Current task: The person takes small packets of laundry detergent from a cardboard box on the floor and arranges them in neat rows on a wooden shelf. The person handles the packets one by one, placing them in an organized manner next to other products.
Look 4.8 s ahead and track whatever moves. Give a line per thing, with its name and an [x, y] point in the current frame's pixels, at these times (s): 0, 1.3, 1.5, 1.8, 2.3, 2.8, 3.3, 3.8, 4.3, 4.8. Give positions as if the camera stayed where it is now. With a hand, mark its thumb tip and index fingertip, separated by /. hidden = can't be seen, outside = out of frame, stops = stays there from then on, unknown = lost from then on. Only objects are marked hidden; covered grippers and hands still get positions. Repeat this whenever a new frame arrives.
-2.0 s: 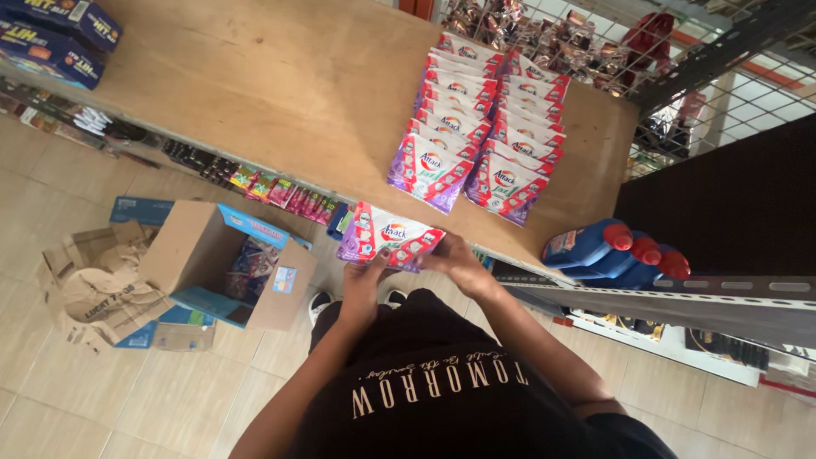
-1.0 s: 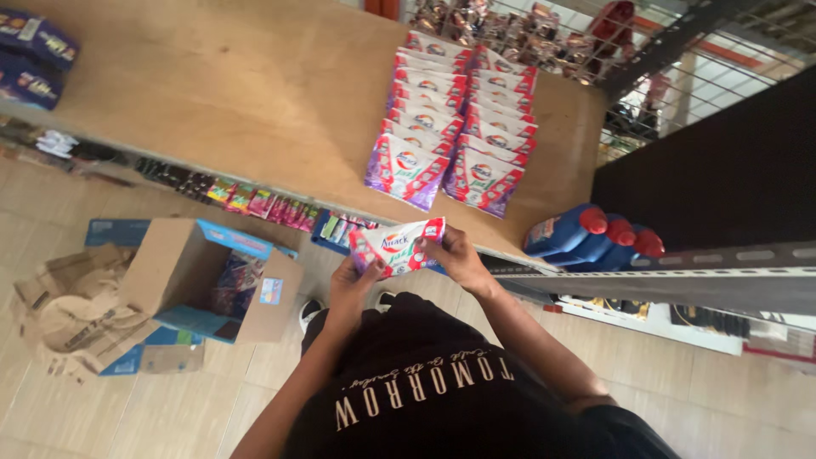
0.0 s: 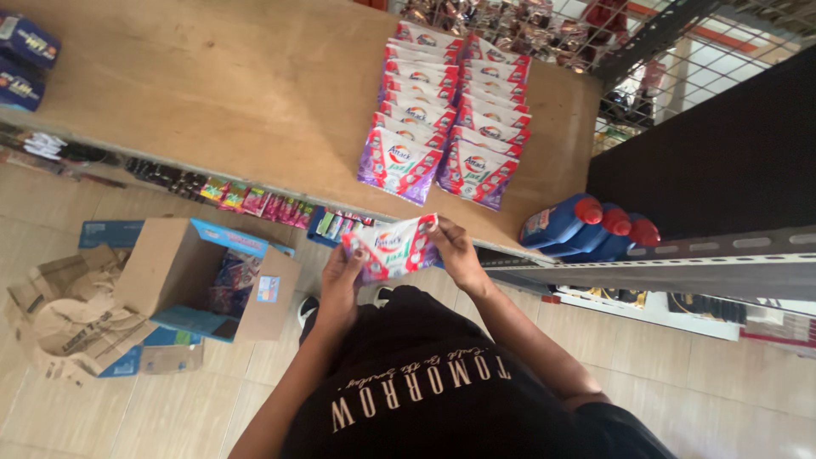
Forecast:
Attack detergent packet: [393, 249] [480, 174] [453, 188] stops
left hand: [358, 253]/[364, 242] [368, 264]/[375, 252] [370, 259]/[376, 250] [355, 266]/[362, 257] [274, 296]/[277, 289] [235, 352]/[237, 349] [256, 338]/[256, 334] [267, 310]/[267, 305] [272, 309]/[270, 305] [275, 312]/[274, 308]
right hand: [433, 228]/[422, 225] [448, 212]/[459, 182] [452, 209]/[457, 175] [417, 224]/[421, 189] [262, 295]/[233, 278] [252, 310]/[235, 298] [267, 308]/[261, 292] [300, 295]/[297, 285] [275, 277]/[279, 264] [251, 283]/[261, 276]

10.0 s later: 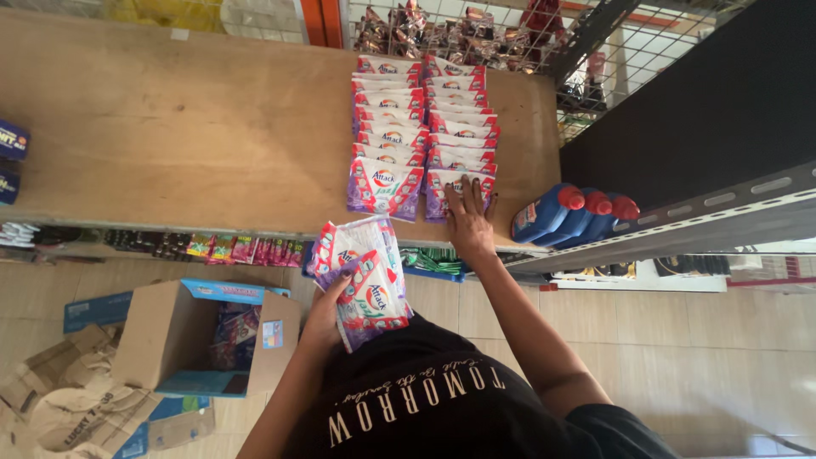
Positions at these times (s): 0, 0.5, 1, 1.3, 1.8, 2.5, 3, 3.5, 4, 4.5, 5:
Attack detergent packet: [372, 300] [375, 295] [368, 280] [369, 280] [422, 220] [453, 186] [453, 201] [454, 200] [456, 195] stops
Attack detergent packet: hidden hidden hidden hidden [333, 259] [339, 262] [345, 262] [346, 261] [347, 261] [355, 263] [362, 247]
Attack detergent packet: [360, 273] [363, 271] [354, 259] [352, 261] [368, 282] [369, 287] [373, 288] [373, 288] [374, 289] [373, 296] [364, 291]
left hand: [348, 274]/[355, 261] [355, 270]/[359, 255] [325, 258]/[347, 246] [321, 260]/[342, 246] [312, 264]/[328, 250] [314, 267]/[330, 253] [320, 266]/[338, 253] [318, 266]/[335, 254] [320, 267]/[338, 253] [338, 266]/[348, 252] [338, 269]/[333, 249]
right hand: [448, 213]/[447, 185] [387, 257]/[392, 233] [380, 265]/[384, 246] [388, 261]/[391, 250] [442, 203]/[442, 193] [452, 183]/[444, 168] [428, 242]/[437, 206] [460, 223]/[438, 207] [459, 217]/[439, 201] [373, 271]/[382, 239] [386, 240]/[387, 234]

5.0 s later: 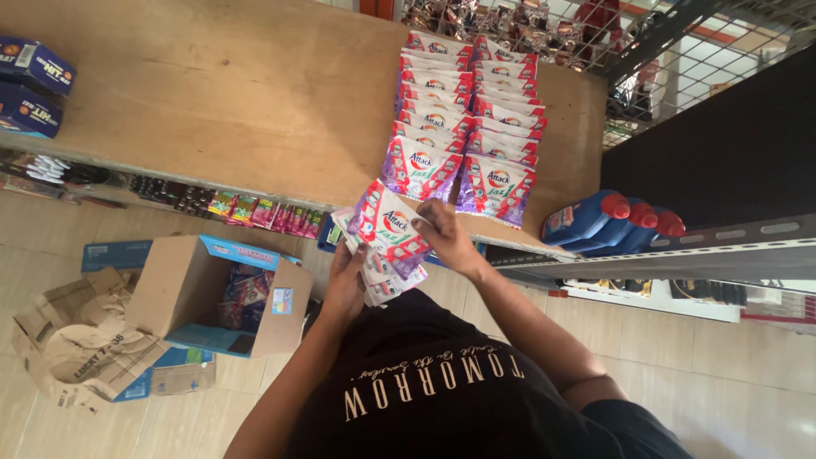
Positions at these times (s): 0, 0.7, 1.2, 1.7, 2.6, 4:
Attack detergent packet: [393, 229] [418, 173] [419, 173] [423, 176] [423, 176] hidden
Attack detergent packet: hidden [356, 236] [361, 237] [380, 238] [472, 190] [418, 172]
left hand: [363, 248]/[359, 227] [345, 251]/[341, 238] [348, 252]/[346, 239] [365, 249]/[364, 230] [376, 256]/[377, 242] [366, 259]/[365, 245]
right hand: [415, 225]/[417, 219] [423, 179]/[418, 165] [399, 224]/[395, 186] [392, 290]/[378, 234] [482, 202]/[483, 181] [405, 192]/[410, 157]

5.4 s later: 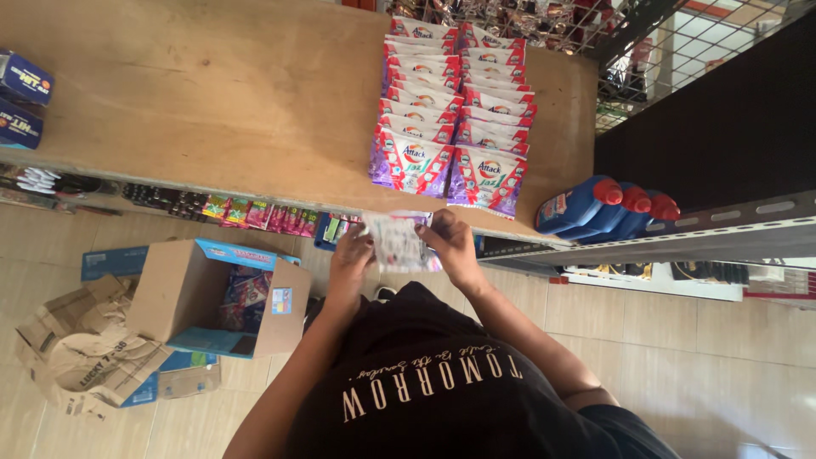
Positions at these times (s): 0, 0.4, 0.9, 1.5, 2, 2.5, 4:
Attack detergent packet: [400, 242] [382, 233] [431, 218] [478, 193] [479, 182] [503, 190] [503, 190]
left hand: [369, 241]/[369, 226] [362, 246]/[366, 226] [375, 252]/[382, 232] [378, 253]/[391, 242] [377, 253]/[389, 240] [390, 254]/[402, 243] [276, 360]/[273, 355]
right hand: [416, 227]/[431, 237] [389, 273]/[385, 262] [458, 218]/[458, 204] [445, 229]/[466, 194] [450, 221]/[460, 190] [422, 242]/[424, 207] [275, 321]/[261, 305]

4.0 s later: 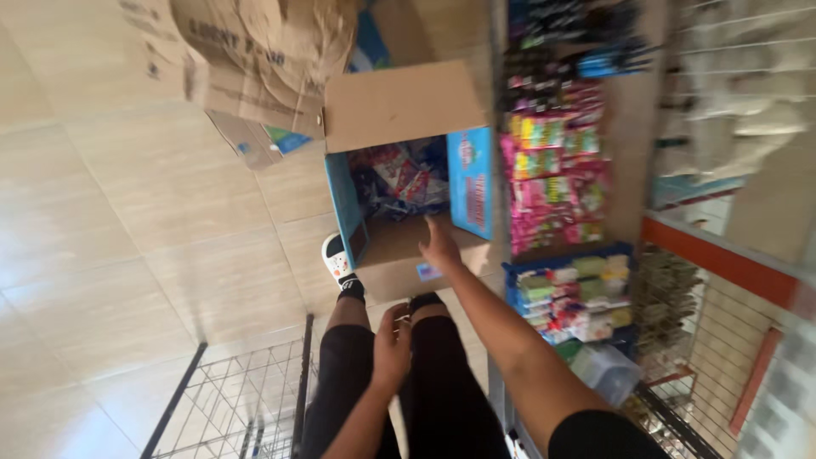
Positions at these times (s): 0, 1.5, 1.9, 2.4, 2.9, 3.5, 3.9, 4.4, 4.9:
bunch of Attack detergent packets: hidden hidden [394, 214] [429, 331] [474, 375] [489, 413] outside outside outside
left hand: [406, 322]/[404, 306] [414, 285]/[413, 271] [397, 310]/[396, 297] [416, 354]/[421, 325] [450, 339]/[469, 327] [451, 338]/[473, 352] [476, 373]/[490, 388] outside outside
right hand: [416, 242]/[426, 210] [358, 156]/[361, 145] [399, 237]/[403, 211] [443, 380]/[439, 346] outside/[514, 445] outside outside outside outside

